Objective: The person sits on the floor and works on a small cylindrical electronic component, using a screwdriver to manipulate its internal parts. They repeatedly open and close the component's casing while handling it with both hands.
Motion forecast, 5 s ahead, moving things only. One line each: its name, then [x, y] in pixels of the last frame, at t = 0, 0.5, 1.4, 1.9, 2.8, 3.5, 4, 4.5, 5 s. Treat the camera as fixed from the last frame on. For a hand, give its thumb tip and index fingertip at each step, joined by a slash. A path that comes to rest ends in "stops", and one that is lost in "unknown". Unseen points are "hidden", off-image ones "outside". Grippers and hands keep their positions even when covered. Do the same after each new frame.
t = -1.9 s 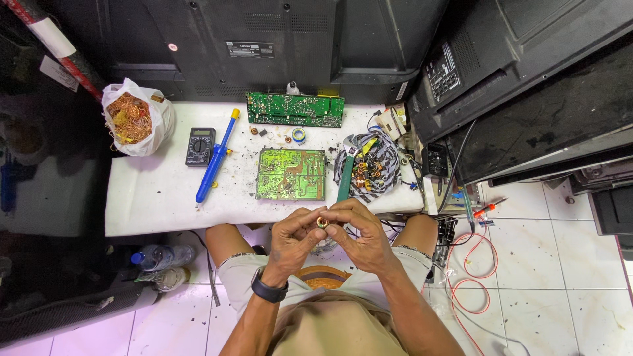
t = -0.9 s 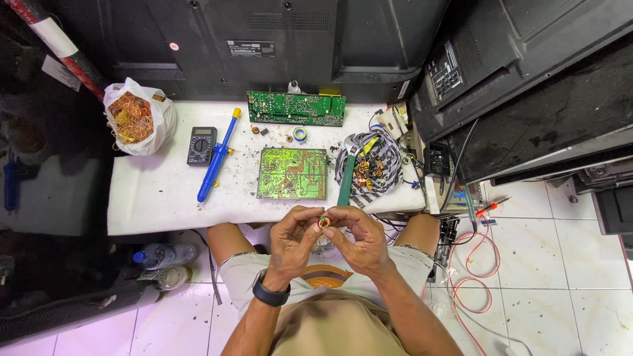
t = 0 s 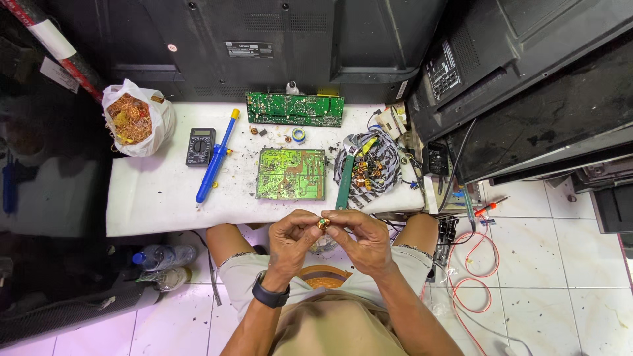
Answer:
small copper-wound ring coil: [323, 223] [322, 225] [326, 220] [325, 222] [328, 219] [332, 211] stops
left hand: [319, 227]/[317, 217] [320, 230]/[315, 222] [325, 228]/[318, 224] [328, 230]/[322, 215] [328, 224]/[325, 212] [324, 214]/[327, 213] [322, 211]/[325, 214] [322, 212]/[327, 213] [326, 215]/[324, 211]
right hand: [325, 229]/[328, 218] [327, 227]/[330, 221] [334, 225]/[331, 223] [334, 224]/[330, 223] [338, 220]/[333, 224] [330, 219]/[328, 200] [341, 208]/[330, 219] [340, 202]/[328, 213] [339, 204]/[327, 214]

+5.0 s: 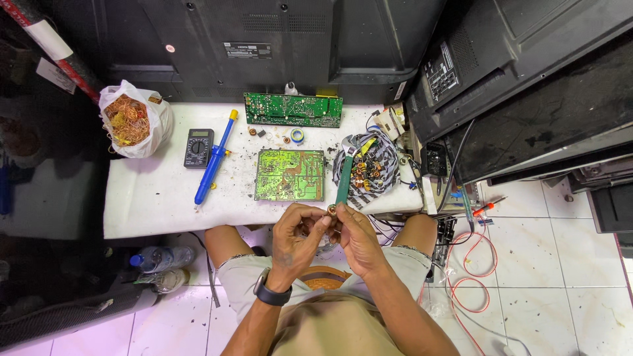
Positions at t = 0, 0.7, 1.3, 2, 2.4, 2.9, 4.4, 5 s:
small copper-wound ring coil: [332, 210] [329, 211] [329, 212] [331, 212] [334, 215] [328, 224] [334, 214] [331, 215]
left hand: [327, 216]/[325, 212] [321, 218]/[321, 213] [327, 221]/[322, 218] [317, 216]/[326, 210] [318, 223]/[330, 217] [308, 221]/[319, 217] [324, 220]/[324, 213] [320, 223]/[323, 222]
right hand: [339, 205]/[327, 216] [336, 212]/[324, 200] [336, 215]/[328, 199] [337, 212]/[324, 203] [341, 216]/[330, 208] [335, 220]/[319, 215] [341, 215]/[329, 204] [337, 221]/[332, 208]

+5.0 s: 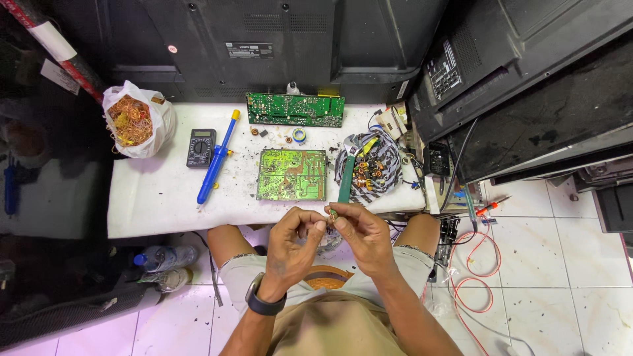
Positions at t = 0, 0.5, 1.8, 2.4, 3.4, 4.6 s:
small copper-wound ring coil: [332, 215] [325, 217] [321, 218] [313, 222] [299, 216] [306, 213]
left hand: [322, 223]/[325, 222] [321, 215]/[323, 217] [317, 209]/[320, 209] [306, 223]/[311, 224] [293, 218]/[301, 205] [308, 221]/[289, 193]
right hand: [338, 221]/[334, 207] [327, 227]/[345, 192] [324, 226]/[345, 190] [318, 228]/[327, 192] [362, 174]/[364, 165] [356, 232]/[346, 224]

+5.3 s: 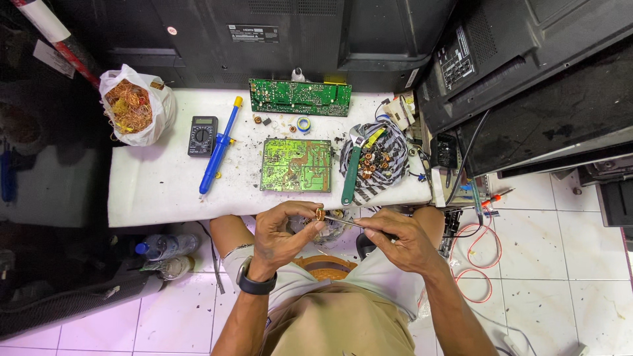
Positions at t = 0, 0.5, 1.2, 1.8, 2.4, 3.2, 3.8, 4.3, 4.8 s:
small copper-wound ring coil: [319, 213] [325, 219] [326, 217] [334, 215] [343, 219] [342, 216] [339, 215] [334, 213] [330, 217]
screwdriver with yellow and black handle: [358, 225] [367, 223] [367, 219] [371, 229] [374, 238] [368, 249] [366, 247] [347, 214] hidden
left hand: [322, 223]/[311, 216] [328, 227]/[319, 222] [328, 224]/[322, 219] [335, 221]/[330, 207] [343, 225]/[339, 205] [329, 216]/[333, 214] [333, 215]/[335, 213] [332, 214]/[337, 214] [327, 220]/[330, 221]
right hand: [367, 230]/[355, 223] [380, 224]/[366, 219] [378, 222]/[362, 215] [351, 244]/[338, 217] [346, 219]/[337, 206] [349, 215]/[335, 210] [345, 215]/[337, 213] [333, 221]/[345, 194] [334, 228]/[357, 189]

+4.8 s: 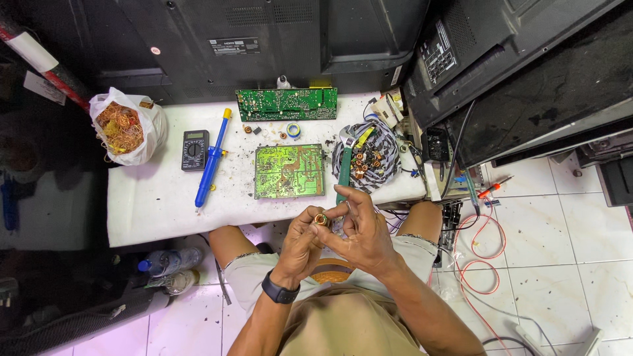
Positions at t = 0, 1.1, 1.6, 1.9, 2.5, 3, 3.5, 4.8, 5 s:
small copper-wound ring coil: [320, 220] [314, 208] stops
left hand: [317, 223]/[321, 223] [307, 209]/[318, 198] [314, 216]/[315, 200] [316, 216]/[317, 201] [312, 208]/[315, 195] [309, 208]/[315, 198] [302, 204]/[312, 192] [309, 208]/[311, 197] [309, 208]/[311, 196]
right hand: [321, 230]/[341, 190] [345, 213]/[338, 208] [332, 221]/[334, 214] [332, 218]/[326, 208] [337, 220]/[315, 202] [341, 225]/[315, 205] [332, 216]/[313, 199] stops

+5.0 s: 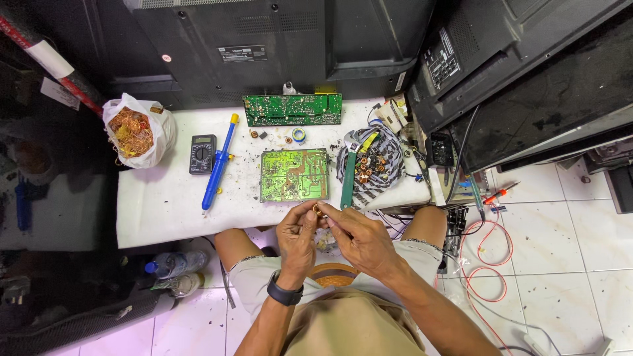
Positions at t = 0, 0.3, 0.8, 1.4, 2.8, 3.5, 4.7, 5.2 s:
small copper-wound ring coil: [316, 210] [316, 210] [319, 210] [316, 212] [304, 211] [311, 210] [318, 214] [322, 216]
left hand: [312, 212]/[315, 200] [309, 211]/[313, 200] [315, 214]/[314, 200] [311, 210]/[317, 199] [295, 211]/[306, 203] [303, 207]/[314, 201] [312, 215]/[323, 205] [317, 217]/[324, 206]
right hand: [333, 222]/[318, 205] [331, 220]/[317, 202] [335, 220]/[317, 201] [337, 218]/[319, 206] [379, 155]/[392, 146] [322, 209]/[318, 206] [322, 218]/[320, 221] [327, 219]/[327, 221]

